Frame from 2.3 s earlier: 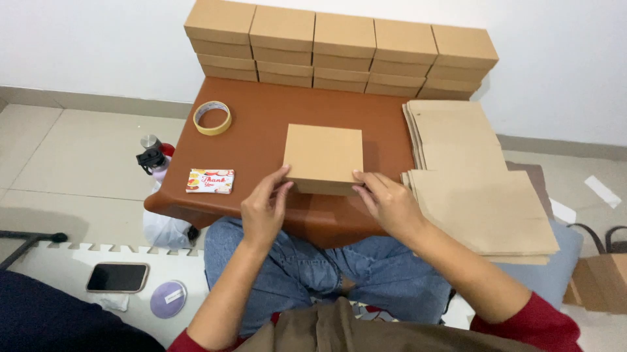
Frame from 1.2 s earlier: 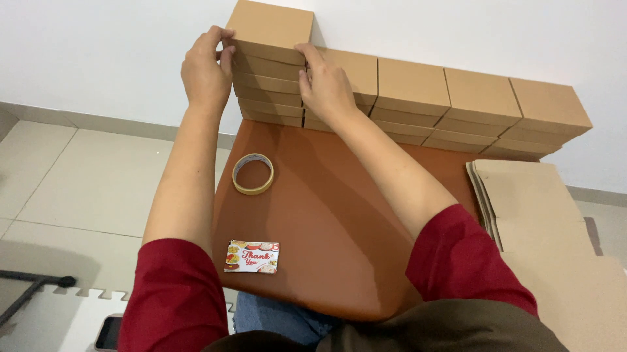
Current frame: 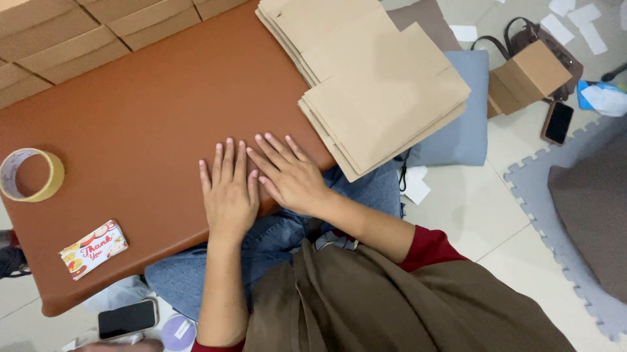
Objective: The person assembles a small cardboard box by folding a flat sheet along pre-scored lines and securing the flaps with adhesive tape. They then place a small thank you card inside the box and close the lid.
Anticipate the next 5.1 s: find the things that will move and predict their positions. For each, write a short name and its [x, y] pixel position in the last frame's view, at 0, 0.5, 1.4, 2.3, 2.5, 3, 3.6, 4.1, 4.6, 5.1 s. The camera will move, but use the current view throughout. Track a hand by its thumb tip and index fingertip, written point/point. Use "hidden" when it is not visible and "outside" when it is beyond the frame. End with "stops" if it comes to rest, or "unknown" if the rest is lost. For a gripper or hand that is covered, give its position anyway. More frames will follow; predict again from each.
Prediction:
pre-scored cardboard box sheet: [361, 68] [361, 68] [361, 68] [361, 68] [362, 62] [367, 56] [332, 77] [207, 135] stops
left hand: [255, 172]/[243, 145] [363, 158]/[365, 136] [377, 157]/[379, 120] [384, 163]/[376, 108] [388, 159]/[377, 108] [367, 122]/[380, 119] [305, 160]/[336, 146] [190, 242]/[201, 224] [183, 213]/[178, 227] [181, 213]/[164, 197]
right hand: [260, 178]/[246, 151] [377, 151]/[371, 140] [421, 126]/[422, 107] [418, 139]/[411, 128] [426, 128]/[417, 122] [423, 115]/[417, 106] [416, 121]/[401, 118] [289, 179]/[278, 181] [265, 159]/[264, 154] [265, 157]/[259, 149]

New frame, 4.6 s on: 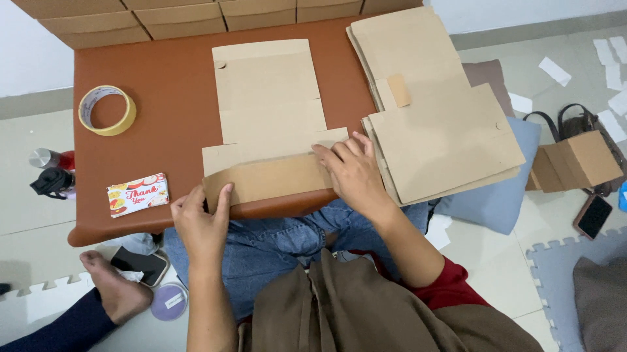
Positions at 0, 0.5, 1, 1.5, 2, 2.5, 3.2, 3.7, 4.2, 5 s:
pre-scored cardboard box sheet: [272, 127] [270, 124] [269, 124] [270, 123] [271, 125] [274, 125] [274, 158] [272, 143] [269, 138] [274, 141]
left hand: [226, 186]/[218, 198] [228, 186]/[221, 166] [210, 181]/[229, 169] [207, 178]/[207, 150] [235, 183]/[231, 165] [263, 206]/[242, 162] [211, 199]/[205, 198] [215, 150]/[197, 123] [208, 155]/[194, 126] [226, 154]/[219, 141]
right hand: [320, 159]/[320, 156] [319, 159]/[315, 149] [263, 212]/[268, 170] [219, 227]/[213, 181] [303, 204]/[313, 162] [316, 202]/[321, 154] [342, 195]/[333, 191] [315, 177]/[322, 150] [284, 205]/[266, 192] [245, 188]/[225, 174]

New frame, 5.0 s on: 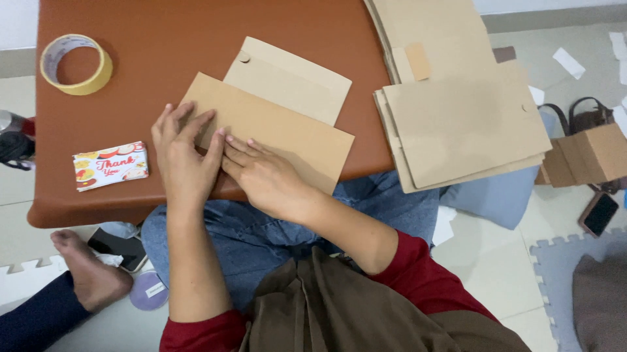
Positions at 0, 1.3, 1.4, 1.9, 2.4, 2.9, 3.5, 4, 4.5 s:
pre-scored cardboard box sheet: [276, 119] [277, 129] [276, 126] [273, 112] [267, 108] [263, 110] [258, 98] [273, 83] [255, 98]
left hand: [220, 131]/[212, 114] [217, 132]/[203, 122] [221, 133]/[207, 122] [280, 135]/[258, 98] [277, 133]/[267, 92] [278, 134]/[268, 95] [314, 138]/[283, 106] [222, 120]/[212, 100] [236, 137]/[208, 92]
right hand: [240, 171]/[219, 155] [331, 191]/[327, 189] [317, 200]/[315, 197] [346, 131]/[355, 84] [300, 119]/[298, 78] [292, 112]/[291, 71] [327, 122]/[325, 105] [372, 91]/[375, 80] [286, 135]/[269, 109]

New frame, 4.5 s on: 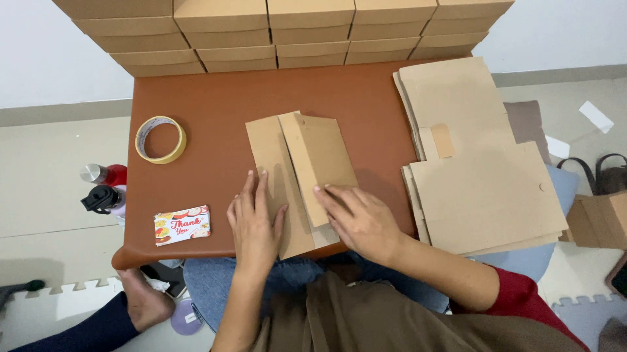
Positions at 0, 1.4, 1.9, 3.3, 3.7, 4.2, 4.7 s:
pre-scored cardboard box sheet: [304, 181] [303, 176] [302, 173] [306, 126] [310, 144] stops
left hand: [283, 207]/[266, 173] [298, 207]/[302, 186] [294, 202]/[279, 167] [321, 190]/[321, 173] [327, 231]/[330, 223] [316, 226]/[321, 205] [327, 227]/[331, 213]
right hand: [328, 214]/[316, 195] [330, 162]/[327, 141] [341, 217]/[338, 188] [379, 185]/[375, 171] [398, 214]/[383, 202] [337, 257]/[334, 227] [335, 210]/[339, 183]

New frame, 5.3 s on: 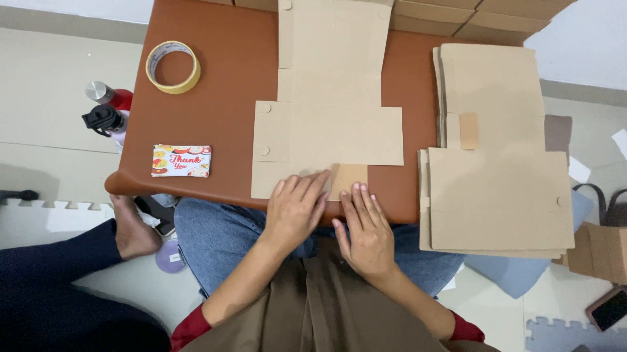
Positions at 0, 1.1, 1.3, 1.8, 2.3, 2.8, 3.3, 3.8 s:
left hand: [326, 194]/[330, 173] [316, 212]/[310, 184] [305, 191]/[304, 167] [305, 179]/[259, 142] [305, 183]/[245, 125] [307, 182]/[261, 95] [299, 179]/[275, 95] [318, 173]/[324, 111]
right hand: [333, 220]/[341, 193] [333, 219]/[341, 194] [341, 213]/[341, 195] [346, 189]/[387, 154] [347, 191]/[359, 152] [325, 178]/[347, 144] [310, 175]/[351, 123] [320, 178]/[352, 136]

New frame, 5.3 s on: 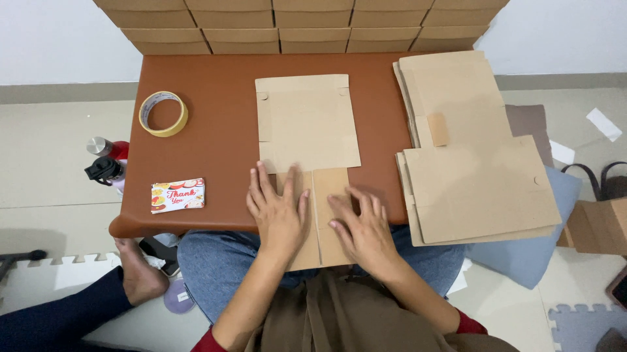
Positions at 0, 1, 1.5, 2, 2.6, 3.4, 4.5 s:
pre-scored cardboard box sheet: [311, 168] [310, 167] [310, 169] [311, 169] [314, 164] [239, 129] [255, 130]
left hand: [307, 193]/[293, 169] [291, 169]/[283, 134] [287, 156]/[266, 127] [298, 149]/[285, 123] [303, 112]/[283, 91] [264, 195]/[244, 161] [300, 177]/[303, 175]
right hand: [333, 224]/[331, 199] [329, 157]/[330, 137] [335, 151]/[341, 125] [327, 148]/[326, 126] [312, 97]/[327, 78] [199, 43]/[171, 35] [341, 166]/[341, 165]

